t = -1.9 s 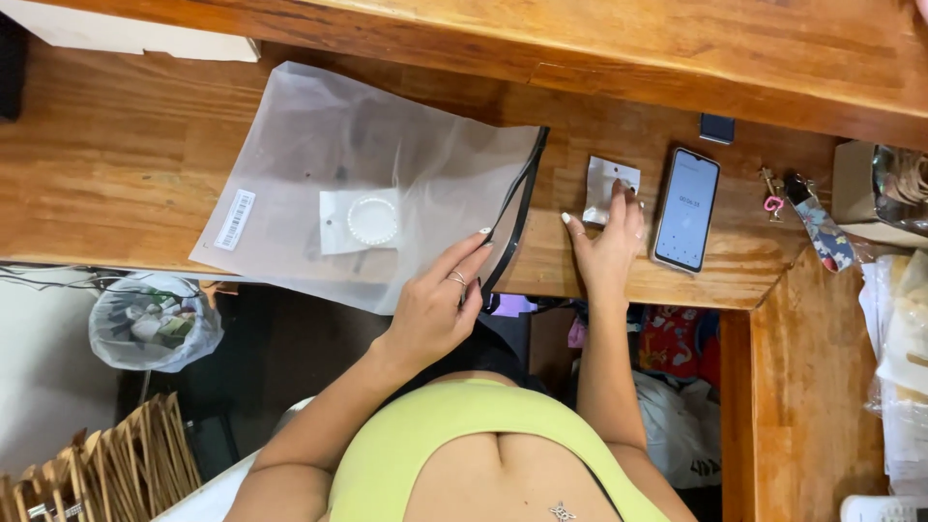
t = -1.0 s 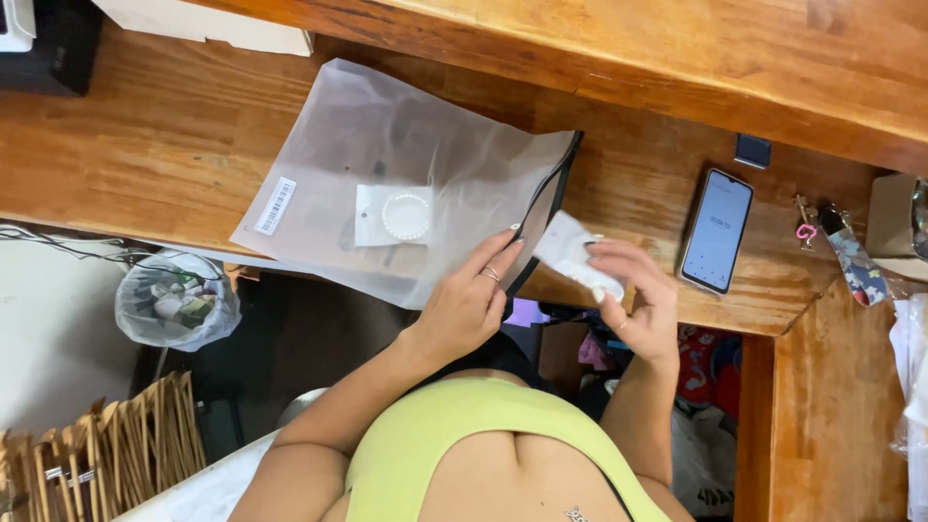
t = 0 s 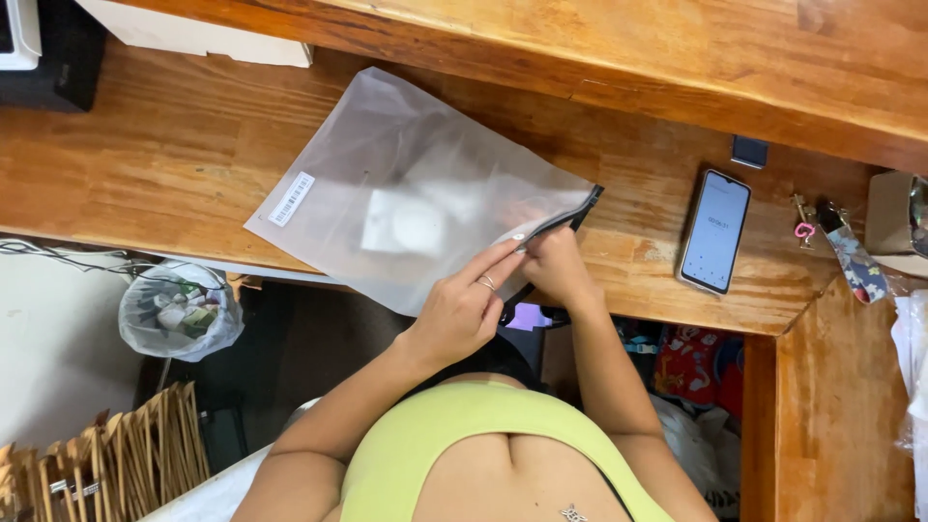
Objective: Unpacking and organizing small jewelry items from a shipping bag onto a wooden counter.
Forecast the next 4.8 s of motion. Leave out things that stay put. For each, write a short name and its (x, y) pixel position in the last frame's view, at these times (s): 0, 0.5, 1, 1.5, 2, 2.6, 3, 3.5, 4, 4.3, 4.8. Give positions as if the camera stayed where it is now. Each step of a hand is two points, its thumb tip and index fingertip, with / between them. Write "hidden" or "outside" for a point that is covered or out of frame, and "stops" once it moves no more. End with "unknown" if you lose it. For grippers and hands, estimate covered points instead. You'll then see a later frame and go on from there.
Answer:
frosted plastic zip bag: (420, 196) (416, 203) (409, 205) (405, 207) (410, 208) (420, 209) (420, 205) (416, 207) (413, 204) stops
left hand: (487, 288)/(523, 252) (538, 299)/(549, 262) (551, 142)/(552, 135) (540, 127)/(536, 115) (539, 123)/(546, 117) (527, 349)/(502, 331) (500, 334)/(498, 334) (487, 346)/(462, 352) (491, 338)/(463, 347) (501, 330)/(474, 342) (522, 294)/(519, 270)
right hand: (517, 251)/(521, 255) (567, 184)/(568, 177) (565, 159)/(557, 157) (542, 217)/(543, 239) (516, 325)/(527, 340) (532, 309)/(523, 314) (522, 323)/(511, 325) (571, 202)/(567, 205) (588, 189)/(614, 150) (549, 256)/(554, 244) (534, 249)/(536, 252)

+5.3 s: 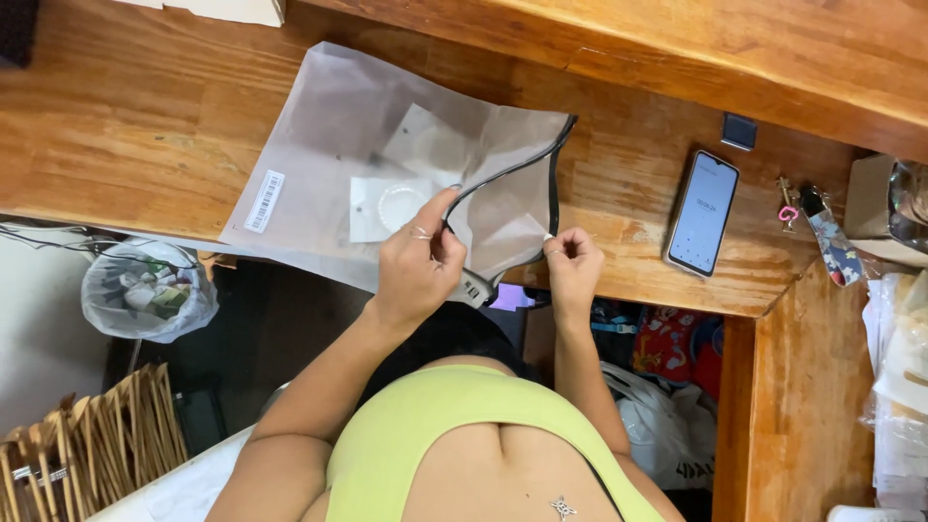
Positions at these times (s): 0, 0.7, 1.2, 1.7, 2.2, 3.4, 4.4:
frosted plastic zip bag: (394, 177) (390, 181) (388, 176) (390, 173) (387, 172) (371, 178) (371, 159)
pearl bracelet in white packet: (389, 209) (389, 209) (389, 209) (389, 209) (389, 209) (337, 223) (640, 191)
pearl bracelet in white packet: (428, 145) (428, 145) (410, 150) (490, 201) (598, 185) (572, 143) (572, 143)
left hand: (441, 230)/(456, 191) (501, 268)/(524, 270) (496, 262)/(514, 262) (467, 245)/(487, 223) (462, 246)/(483, 220) (489, 274)/(516, 230) (459, 257)/(485, 212)
right hand: (551, 239)/(553, 245) (450, 181)/(460, 162) (419, 213)/(437, 147) (503, 240)/(506, 195) (645, 196)/(606, 192) (392, 246)/(370, 190) (671, 200)/(637, 193)

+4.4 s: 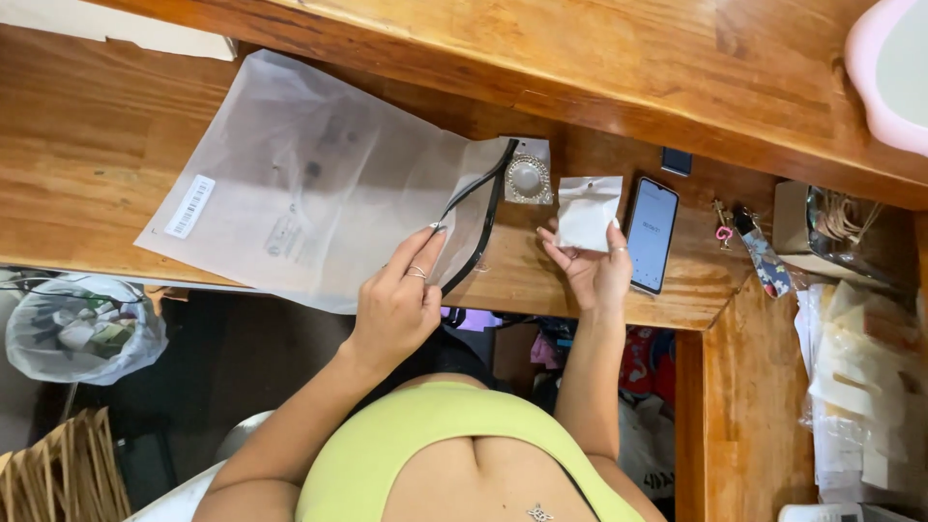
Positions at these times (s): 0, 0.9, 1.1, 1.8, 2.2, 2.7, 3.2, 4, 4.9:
frosted plastic zip bag: (326, 186) (327, 183) (332, 185) (333, 185) (327, 182) (323, 183) (350, 201) (352, 197) (342, 203)
pearl bracelet in white packet: (589, 213) (583, 172) stops
pearl bracelet in white packet: (528, 171) (528, 171) (528, 171) (520, 179) (538, 184) (496, 233) (403, 226) (319, 225) (319, 225)
left hand: (419, 281)/(443, 236) (420, 282)/(443, 237) (437, 281)/(453, 240) (446, 288)/(454, 232) (442, 288)/(448, 233) (425, 278)/(446, 226) (454, 297)/(491, 263) (439, 297)/(477, 280) (436, 304)/(461, 262)
right hand: (619, 220)/(588, 214) (601, 194)/(621, 182) (540, 209)/(552, 186) (500, 215)/(528, 187) (520, 211)/(547, 201) (500, 261)/(517, 247) (417, 239)/(425, 204) (438, 231)/(431, 218) (465, 246)/(456, 236)

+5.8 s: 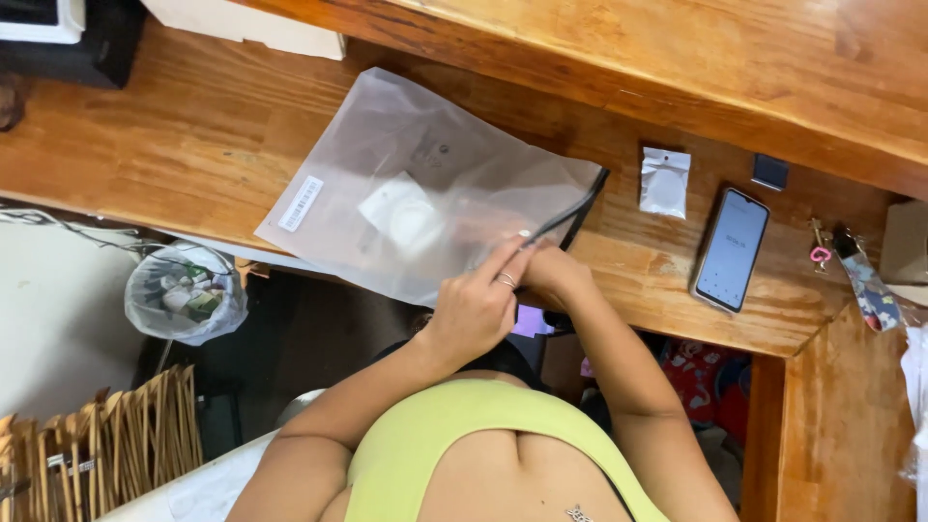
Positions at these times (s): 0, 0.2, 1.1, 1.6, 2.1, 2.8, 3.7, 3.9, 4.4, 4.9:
pearl bracelet in white packet: (664, 183) (664, 183) (634, 194) (659, 209) (613, 228) (538, 205) (443, 161) stops
left hand: (504, 285)/(533, 246) (489, 277)/(510, 225) (521, 277)/(520, 247) (500, 269)/(524, 233) (502, 281)/(530, 232) (507, 288)/(544, 241) (514, 271)/(542, 247) (518, 272)/(544, 255) (536, 165)/(546, 126) (544, 119)/(550, 114)
right hand: (479, 242)/(463, 236) (545, 251)/(534, 239) (620, 238)/(651, 210) (674, 231)/(710, 225) (627, 258)/(645, 237) (561, 246)/(547, 244) (537, 251)/(544, 259) (608, 203)/(606, 193) (568, 169)/(558, 157) (543, 209)/(538, 209)

